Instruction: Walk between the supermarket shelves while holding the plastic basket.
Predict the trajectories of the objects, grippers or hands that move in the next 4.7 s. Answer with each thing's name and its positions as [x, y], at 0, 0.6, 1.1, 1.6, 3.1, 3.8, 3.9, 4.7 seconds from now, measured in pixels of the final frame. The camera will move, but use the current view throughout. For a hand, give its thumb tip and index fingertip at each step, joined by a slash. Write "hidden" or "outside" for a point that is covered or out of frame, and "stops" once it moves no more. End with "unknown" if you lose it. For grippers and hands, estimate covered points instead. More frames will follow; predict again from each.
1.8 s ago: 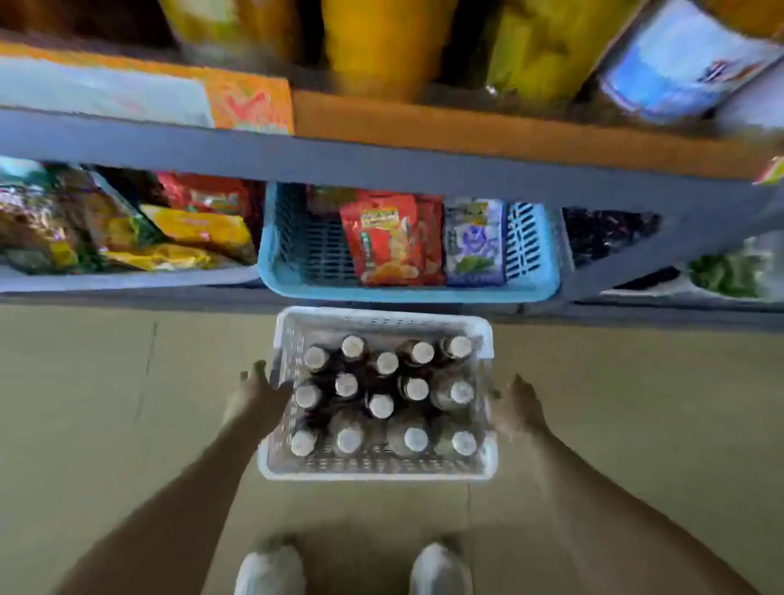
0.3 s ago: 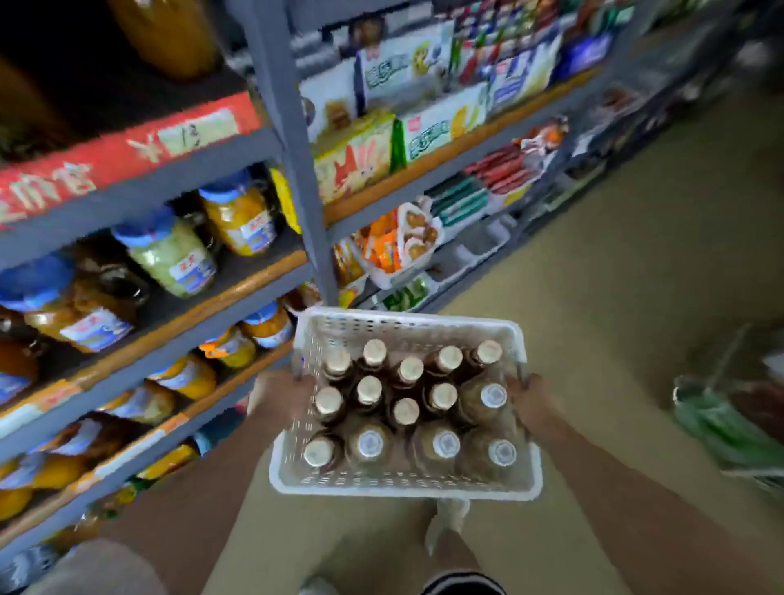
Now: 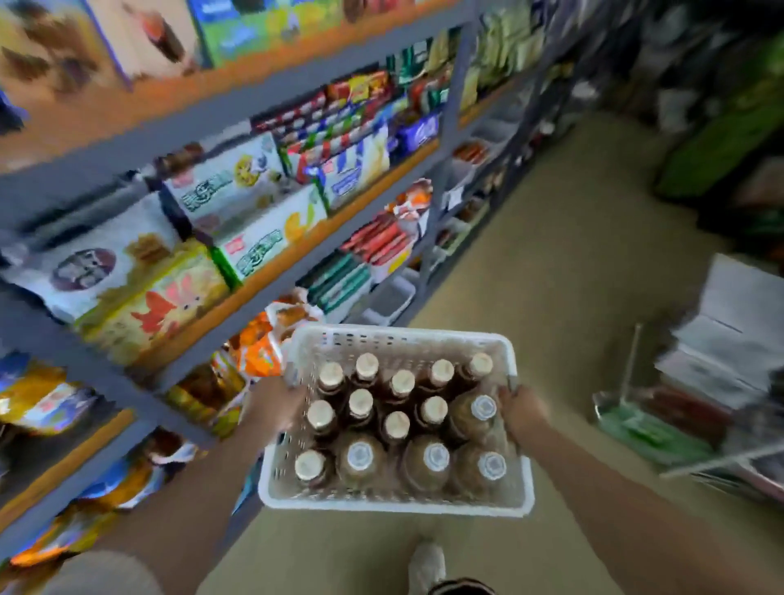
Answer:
white plastic basket: [399, 420] [518, 247] [594, 193] [685, 143] outside outside outside outside
brown Nescafe bottle: [332, 382] [489, 198] [577, 150] [675, 106] outside outside outside outside
brown Nescafe bottle: [475, 371] [584, 238] [650, 190] [740, 140] outside outside outside outside
brown Nescafe bottle: [365, 371] [511, 204] [595, 158] [690, 114] outside outside outside outside
brown Nescafe bottle: [437, 377] [556, 228] [630, 179] [720, 130] outside outside outside outside
brown Nescafe bottle: [322, 417] [474, 220] [559, 167] [655, 122] outside outside outside outside
brown Nescafe bottle: [399, 388] [526, 232] [602, 185] [693, 140] outside outside outside outside
brown Nescafe bottle: [360, 406] [497, 230] [577, 179] [669, 134] outside outside outside outside
brown Nescafe bottle: [431, 413] [542, 249] [614, 195] [702, 144] outside outside outside outside
brown Nescafe bottle: [396, 427] [514, 251] [589, 196] [678, 147] outside outside outside outside
brown Nescafe bottle: [312, 466] [457, 243] [543, 181] [638, 133] outside outside outside outside
left hand: [308, 389]/[299, 409] [468, 203]/[463, 204] [559, 152]/[549, 160] [656, 110]/[652, 112] outside outside outside outside
right hand: [499, 383]/[504, 405] [596, 259]/[593, 269] [660, 202]/[651, 216] [747, 154]/[735, 165] outside outside outside outside

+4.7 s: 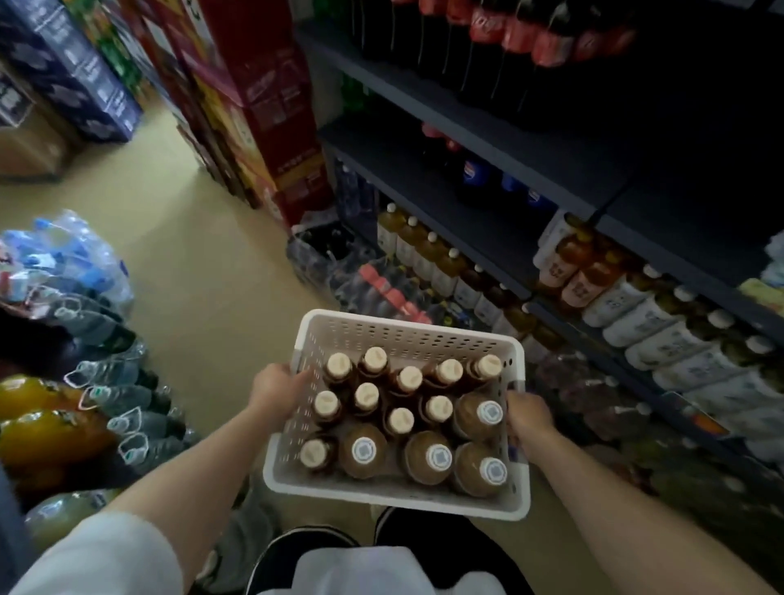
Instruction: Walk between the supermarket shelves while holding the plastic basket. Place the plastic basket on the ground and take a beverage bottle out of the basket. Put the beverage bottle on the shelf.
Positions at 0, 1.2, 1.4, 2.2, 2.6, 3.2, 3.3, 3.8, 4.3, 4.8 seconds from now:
white plastic basket: [402, 415] [327, 390] [326, 390] [334, 383] stops
brown Nescafe bottle: [339, 371] [297, 370] [297, 370] [291, 362] [266, 279] [449, 125] [496, 100] [563, 112] [566, 116] [587, 105]
brown Nescafe bottle: [483, 371] [362, 364] [361, 363] [359, 361] [359, 293] [529, 155] [578, 132] [626, 114] [624, 121] [641, 80]
brown Nescafe bottle: [374, 363] [331, 392] [332, 391] [340, 394] stops
brown Nescafe bottle: [445, 375] [344, 368] stops
brown Nescafe bottle: [327, 407] [292, 384] [292, 384] [295, 373] [297, 367] stops
brown Nescafe bottle: [407, 383] [337, 384] stops
brown Nescafe bottle: [365, 400] [309, 382] [310, 383] [316, 380] stops
brown Nescafe bottle: [437, 411] [339, 382] stops
brown Nescafe bottle: [399, 422] [326, 395] stops
brown Nescafe bottle: [317, 454] [288, 404] stops
left hand: [308, 371]/[302, 394] [284, 383]/[281, 387] [284, 382]/[278, 380] [290, 368]/[292, 361] [276, 287]/[280, 275] [476, 106]/[467, 91] [527, 78]/[518, 62] [593, 87]/[580, 71] [559, 140]/[554, 96] [572, 142]/[566, 92]
right hand: [502, 391]/[497, 410] [374, 370]/[370, 386] [372, 370]/[372, 384] [361, 362]/[365, 352] [362, 291]/[372, 280] [542, 109]/[567, 112] [593, 72]/[619, 79] [641, 77]/[659, 81] [654, 69]/[663, 74] [634, 59]/[657, 34]

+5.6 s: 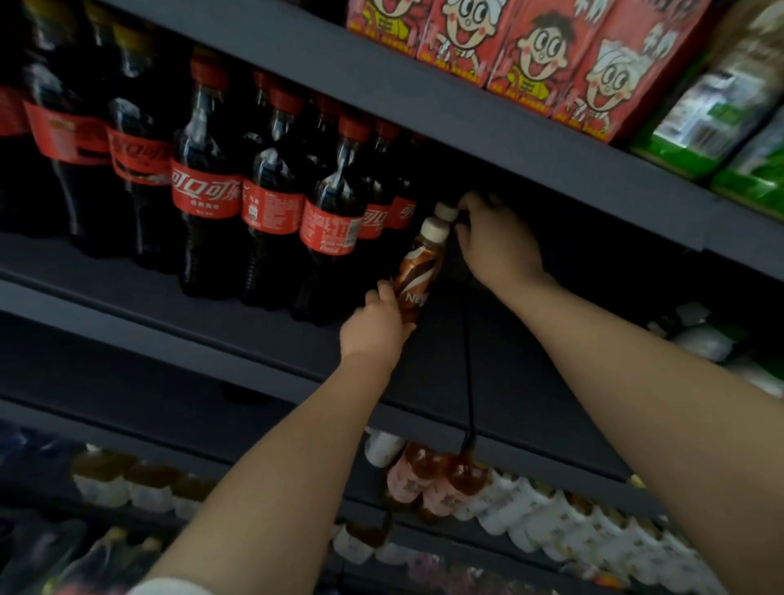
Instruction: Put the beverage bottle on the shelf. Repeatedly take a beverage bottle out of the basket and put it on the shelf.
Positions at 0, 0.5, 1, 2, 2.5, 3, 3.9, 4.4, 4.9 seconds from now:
brown Nescafe bottle: [419, 270] [422, 254] stops
brown Nescafe bottle: outside outside outside outside outside [374, 430] [404, 301] [409, 290] [405, 295]
brown Nescafe bottle: outside outside outside outside outside [525, 423] [466, 280] [461, 268] [466, 271]
left hand: [409, 321]/[382, 284] outside outside outside outside [459, 416]/[413, 384] [421, 332]/[389, 284] [416, 325]/[384, 277] outside/[166, 579]
right hand: [464, 220]/[464, 207] [168, 568]/[188, 544] outside outside outside [536, 384]/[542, 352] [475, 238]/[479, 245] [461, 251]/[492, 221] [298, 496]/[309, 489]

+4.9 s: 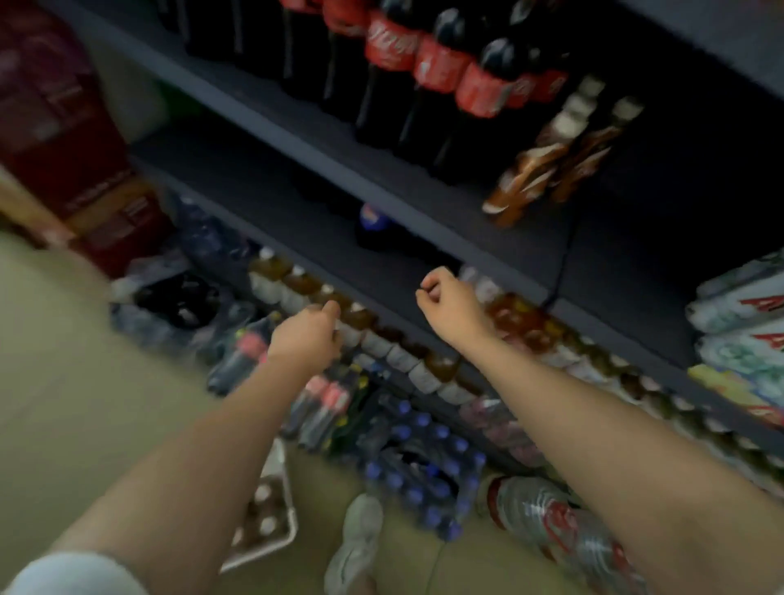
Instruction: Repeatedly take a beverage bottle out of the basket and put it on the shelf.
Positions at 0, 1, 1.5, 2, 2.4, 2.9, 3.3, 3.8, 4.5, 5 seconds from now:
brown Nescafe bottle: hidden [150, 540] [147, 539] [145, 491] [372, 353] [580, 230] [572, 206] [559, 201] [573, 190] [573, 190]
brown Nescafe bottle: hidden [225, 494] [242, 472] [280, 430] [469, 335] [613, 220] [602, 158] [608, 137] stops
left hand: [335, 329]/[332, 315] [152, 545]/[145, 536] [151, 546]/[142, 532] [164, 481]/[148, 467] [394, 327]/[368, 304] [630, 177]/[592, 163] [588, 216]/[549, 183] [535, 230]/[515, 226] [241, 426]/[242, 411] [119, 559]/[119, 553]
right hand: [418, 289]/[424, 289] [206, 501]/[207, 485] [222, 482]/[230, 463] [256, 433]/[275, 409] [486, 306]/[505, 297] [648, 176]/[655, 187] [608, 138]/[612, 136] [623, 168]/[626, 167] [296, 391]/[301, 389] [196, 507]/[197, 507]

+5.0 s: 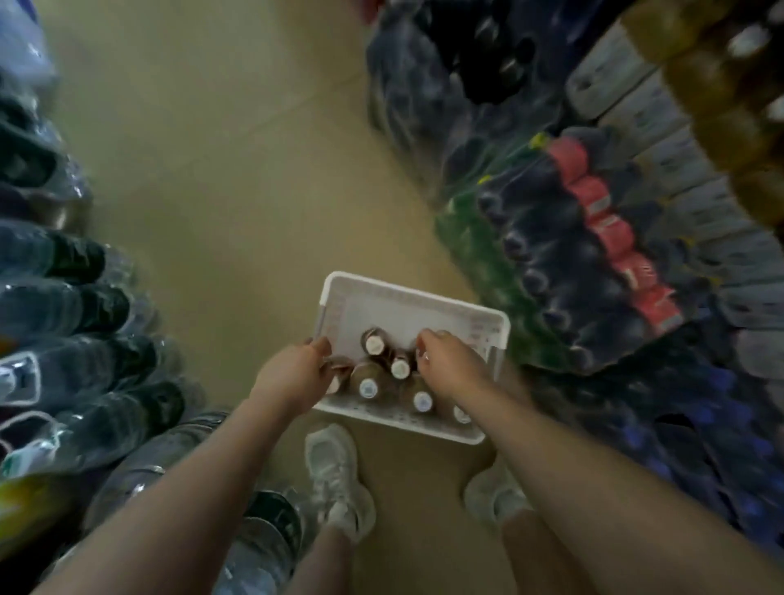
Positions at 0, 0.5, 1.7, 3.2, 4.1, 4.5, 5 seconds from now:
brown Nescafe bottle: [375, 342] [382, 356] outside hidden hidden hidden hidden
left hand: [330, 361]/[327, 351] [372, 351]/[378, 327] unknown

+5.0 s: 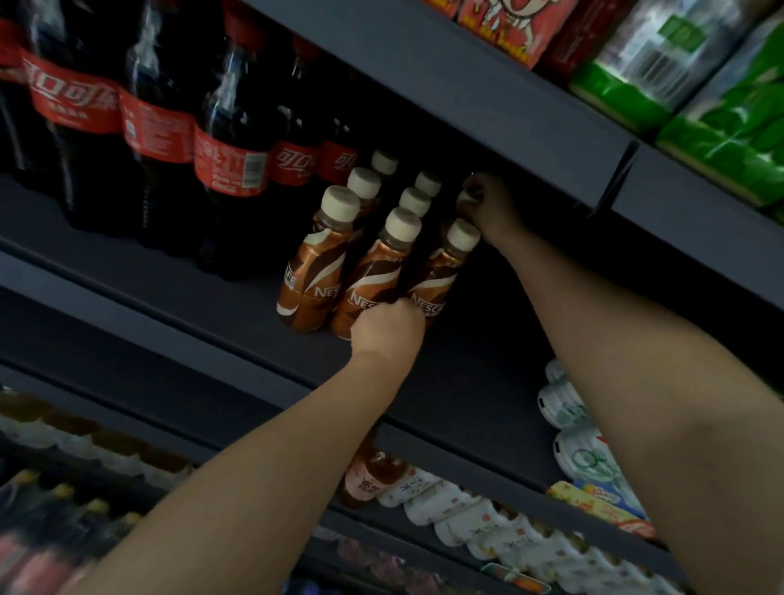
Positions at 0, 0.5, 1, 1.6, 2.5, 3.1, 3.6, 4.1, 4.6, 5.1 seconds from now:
brown Nescafe bottle: [440, 272] [428, 266] [440, 237] stops
brown Nescafe bottle: outside outside outside outside outside outside [259, 512] [439, 289] [439, 238] [440, 233]
brown Nescafe bottle: outside outside outside outside outside hidden outside [402, 338] [408, 312] [409, 310]
left hand: [392, 322]/[393, 314] [370, 343]/[376, 331] [140, 500]/[149, 475] outside outside unknown
right hand: [462, 210]/[471, 194] [433, 243]/[442, 208] [240, 429]/[246, 430] outside outside outside [278, 442]/[330, 415] [436, 252]/[446, 254] [425, 233]/[438, 223] [498, 246]/[486, 251]

